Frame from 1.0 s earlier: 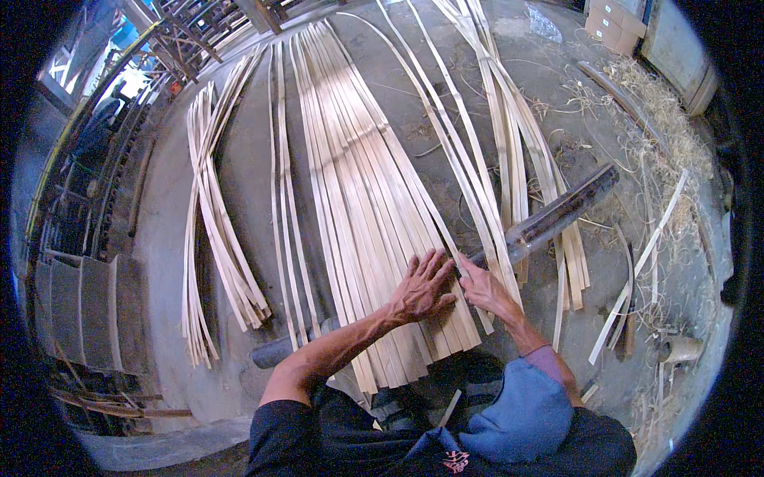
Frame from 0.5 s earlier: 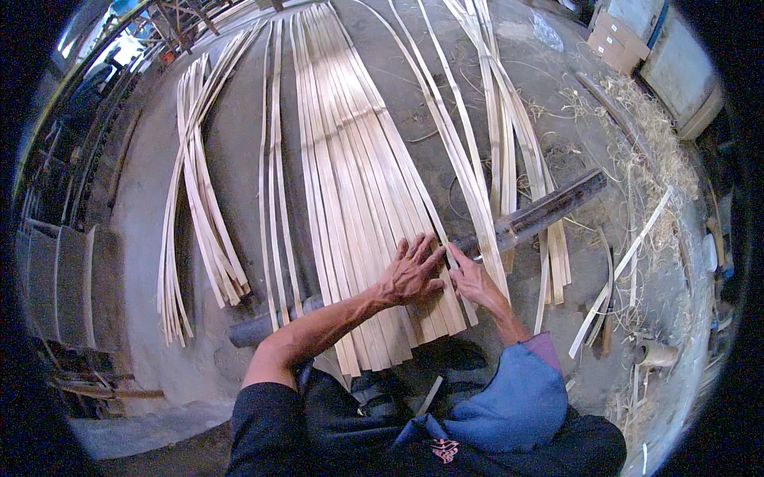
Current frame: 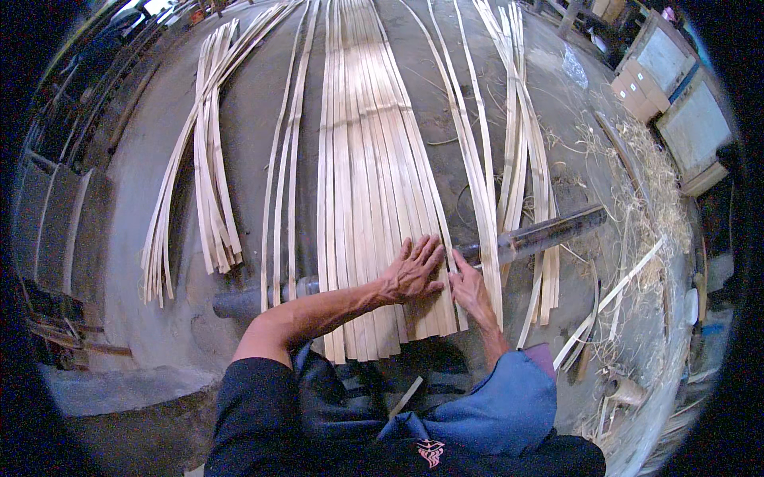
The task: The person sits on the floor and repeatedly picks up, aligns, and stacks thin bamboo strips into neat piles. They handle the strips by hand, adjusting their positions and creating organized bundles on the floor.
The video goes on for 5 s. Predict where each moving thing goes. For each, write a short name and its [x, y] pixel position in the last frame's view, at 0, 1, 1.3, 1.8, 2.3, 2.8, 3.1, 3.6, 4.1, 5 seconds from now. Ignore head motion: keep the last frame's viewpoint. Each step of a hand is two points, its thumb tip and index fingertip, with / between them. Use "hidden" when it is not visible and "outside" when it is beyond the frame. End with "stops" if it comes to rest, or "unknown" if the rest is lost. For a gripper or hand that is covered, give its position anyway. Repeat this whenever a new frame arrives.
long thin bamboo strip: [421, 145] [417, 144] [417, 144] [421, 149] [435, 150] [448, 158] [434, 155] [396, 95] [305, 122] [264, 178]
right hand: [452, 277]/[455, 254] [448, 265]/[449, 249] [448, 268]/[450, 253] [447, 267]/[449, 251] [445, 278]/[449, 260] [463, 265]/[465, 254] [459, 272]/[465, 260] [437, 189]/[442, 169] [350, 204]/[357, 194] [316, 286]/[324, 276]

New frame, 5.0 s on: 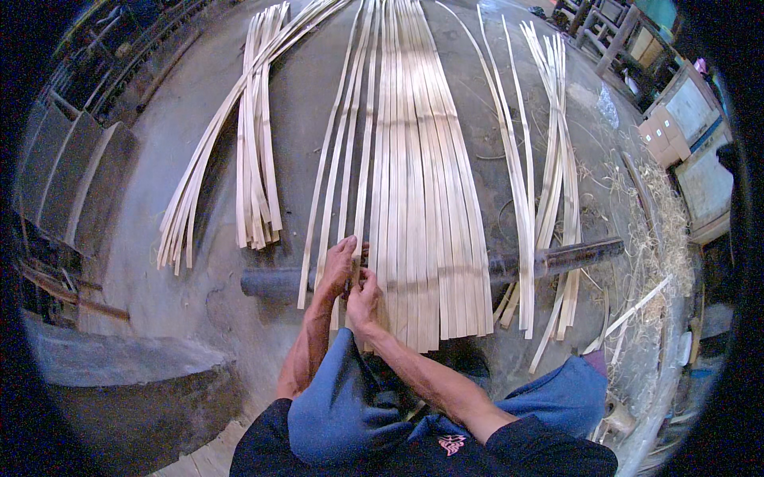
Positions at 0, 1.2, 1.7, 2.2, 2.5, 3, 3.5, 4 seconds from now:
long thin bamboo strip: [365, 153] [344, 160] [339, 160] [361, 146] stops
long thin bamboo strip: [347, 159] [357, 157] [364, 157] [355, 150] [364, 144] [409, 134] [465, 113] [465, 128]
narrow pale bamboo strip: [323, 155] [323, 155] [323, 155] [325, 151] [329, 148] [339, 138] stops
left hand: [354, 238]/[363, 246] [339, 254]/[325, 234] [340, 250]/[330, 230] [321, 243]/[301, 224] [331, 251]/[309, 234] [377, 259]/[363, 229] [446, 303]/[446, 266] [431, 297]/[445, 267]
right hand: [353, 276]/[362, 267] [342, 288]/[349, 256] [347, 268]/[364, 251] [338, 265]/[358, 244] [345, 260]/[367, 234] [393, 245]/[415, 222] [473, 188]/[480, 172] [480, 232]/[488, 215]

